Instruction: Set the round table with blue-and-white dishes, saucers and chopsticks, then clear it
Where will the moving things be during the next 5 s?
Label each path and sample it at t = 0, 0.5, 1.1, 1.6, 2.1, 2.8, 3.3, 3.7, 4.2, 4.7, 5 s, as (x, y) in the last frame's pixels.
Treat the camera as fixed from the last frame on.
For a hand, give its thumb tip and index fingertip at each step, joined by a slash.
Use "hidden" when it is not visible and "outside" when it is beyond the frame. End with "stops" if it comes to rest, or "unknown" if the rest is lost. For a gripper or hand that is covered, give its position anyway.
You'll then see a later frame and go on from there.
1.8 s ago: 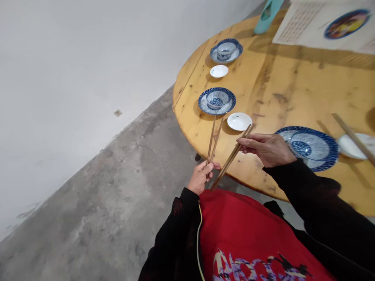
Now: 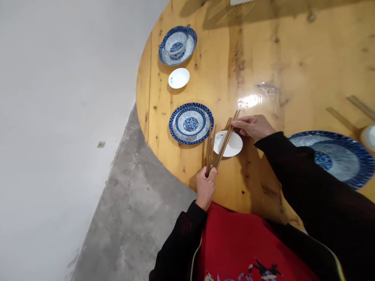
pair of wooden chopsticks: (210, 153) (196, 160) (149, 166) (132, 154) (133, 108) (140, 100) (153, 80) (165, 72) (168, 75) stops
left hand: (214, 168)/(217, 173) (196, 175)/(199, 176) (147, 175)/(155, 177) (131, 165)/(143, 169) (139, 119)/(146, 118) (147, 112)/(152, 114) (143, 98)/(147, 106) (151, 87)/(153, 96) (155, 91)/(157, 97) (155, 90)/(156, 98) (156, 87)/(156, 94)
right hand: (229, 123)/(232, 127) (258, 122)/(254, 125) (171, 168)/(175, 168) (128, 150)/(134, 150) (126, 105)/(126, 110) (131, 92)/(132, 98) (154, 68)/(163, 76) (176, 66)/(179, 71) (175, 67)/(181, 72) (178, 68)/(182, 74) (185, 76)/(185, 81)

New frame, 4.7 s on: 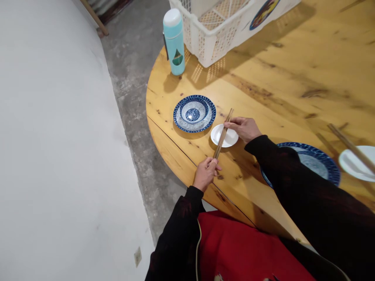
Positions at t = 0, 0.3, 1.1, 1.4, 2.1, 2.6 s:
left hand: (217, 159)/(219, 165) (211, 155)/(212, 161) (210, 142)/(214, 139) (211, 142)/(214, 139) (194, 168)/(196, 166) (201, 193)/(202, 191)
right hand: (221, 125)/(225, 126) (231, 126)/(233, 129) (228, 141)/(230, 139) (229, 141)/(230, 139) (239, 167)/(237, 165) (245, 195)/(235, 192)

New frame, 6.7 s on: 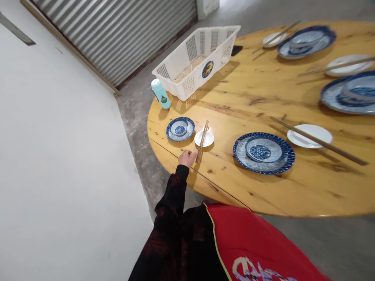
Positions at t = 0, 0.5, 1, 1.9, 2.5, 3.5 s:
pair of wooden chopsticks: (315, 140) (315, 140) (315, 140) (310, 152) (319, 161) hidden
pair of wooden chopsticks: (202, 141) (202, 132) (206, 143) (287, 155) (318, 156) hidden
left hand: (197, 152)/(193, 155) (206, 144)/(200, 148) (212, 157)/(210, 162) (311, 174)/(306, 181) (338, 177)/(346, 194) unknown

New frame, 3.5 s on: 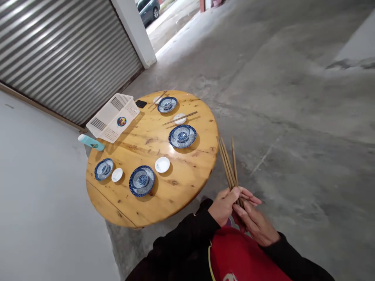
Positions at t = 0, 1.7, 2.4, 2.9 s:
pair of wooden chopsticks: (180, 118) (180, 118) (186, 122) (191, 112)
left hand: (237, 186)/(249, 196) (201, 105)/(209, 112) (192, 109)/(201, 113) (189, 100)/(195, 106)
right hand: (233, 203)/(226, 197) (214, 122)/(210, 127) (199, 120)/(203, 121) (212, 114)/(216, 116)

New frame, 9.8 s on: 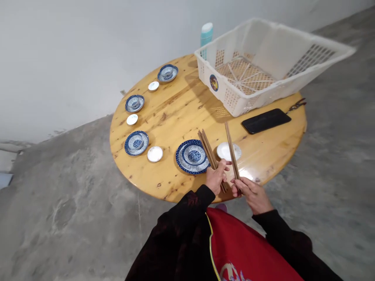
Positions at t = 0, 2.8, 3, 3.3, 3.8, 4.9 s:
left hand: (226, 159)/(231, 166) (227, 182)/(224, 185) (232, 193)/(229, 193) (239, 197)/(230, 196) (297, 246)/(277, 235) (372, 206)/(366, 206)
right hand: (235, 179)/(231, 184) (214, 165)/(213, 166) (223, 162)/(222, 165) (232, 165)/(229, 168) (341, 208)/(328, 205) outside/(359, 180)

